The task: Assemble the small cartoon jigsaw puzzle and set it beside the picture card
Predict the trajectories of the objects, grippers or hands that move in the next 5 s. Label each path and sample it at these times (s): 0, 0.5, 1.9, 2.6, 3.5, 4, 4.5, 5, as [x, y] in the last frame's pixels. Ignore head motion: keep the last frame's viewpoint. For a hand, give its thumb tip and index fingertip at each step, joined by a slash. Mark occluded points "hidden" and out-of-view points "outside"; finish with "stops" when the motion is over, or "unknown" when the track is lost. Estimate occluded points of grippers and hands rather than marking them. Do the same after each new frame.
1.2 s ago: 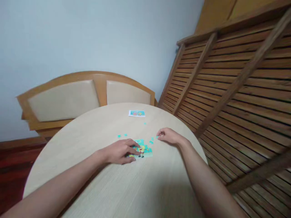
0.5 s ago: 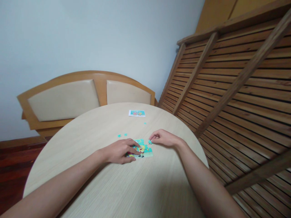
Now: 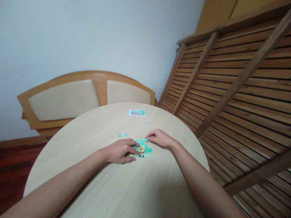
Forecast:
turquoise puzzle piece: [153, 138] [153, 138] [153, 138] [154, 138] [146, 139] [145, 139] [145, 140] hidden
right hand: [147, 139]/[145, 140] [147, 142]/[143, 142] [154, 136]/[151, 136] [155, 140]/[153, 137] [145, 140]/[145, 139] [146, 140]/[145, 140] [146, 140]/[145, 140] [152, 139]/[150, 137]

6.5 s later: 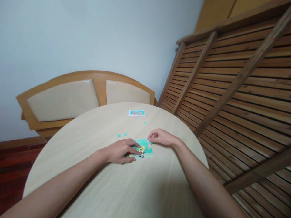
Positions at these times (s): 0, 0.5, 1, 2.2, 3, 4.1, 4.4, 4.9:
pale turquoise puzzle piece: [145, 123] [145, 123] [145, 123] hidden [149, 138] [147, 139] [147, 139] hidden
left hand: [135, 161]/[144, 155] [135, 161]/[143, 155] [135, 161]/[143, 155] [135, 161]/[143, 155] [135, 161]/[143, 155] [135, 160]/[144, 154] [135, 162]/[141, 153] [125, 134]/[126, 131]
right hand: [149, 142]/[148, 141] [148, 143]/[147, 142] [148, 143]/[147, 143] [151, 132]/[150, 131] [149, 137]/[148, 136] [148, 139]/[146, 139] stops

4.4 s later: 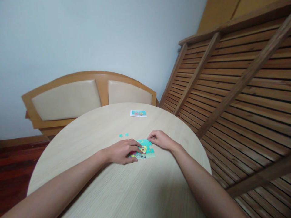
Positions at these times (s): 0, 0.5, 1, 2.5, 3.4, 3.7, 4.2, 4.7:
turquoise puzzle piece: [127, 134] [127, 134] [128, 135] [152, 145] [152, 147] hidden hidden hidden
left hand: [136, 162]/[143, 154] [127, 134]/[128, 132] [127, 135]/[129, 131] [140, 160]/[145, 152] [140, 156]/[143, 150] [121, 136]/[123, 134] [120, 137]/[122, 136] [124, 138]/[123, 138]
right hand: [149, 141]/[148, 141] [150, 139]/[148, 139] [148, 148]/[145, 141] [152, 145]/[151, 145] [152, 147]/[151, 147] [147, 151]/[144, 141] [141, 160]/[135, 145] [143, 155]/[138, 141]

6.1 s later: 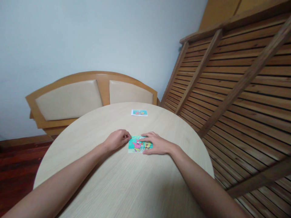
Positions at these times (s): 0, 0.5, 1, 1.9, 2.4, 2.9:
cartoon jigsaw puzzle: [141, 144] [141, 144] [141, 144] [155, 122] [160, 115] [159, 114]
left hand: [129, 139]/[130, 139] [129, 140]/[131, 142] [131, 145]/[131, 142] [135, 139]/[133, 133] stops

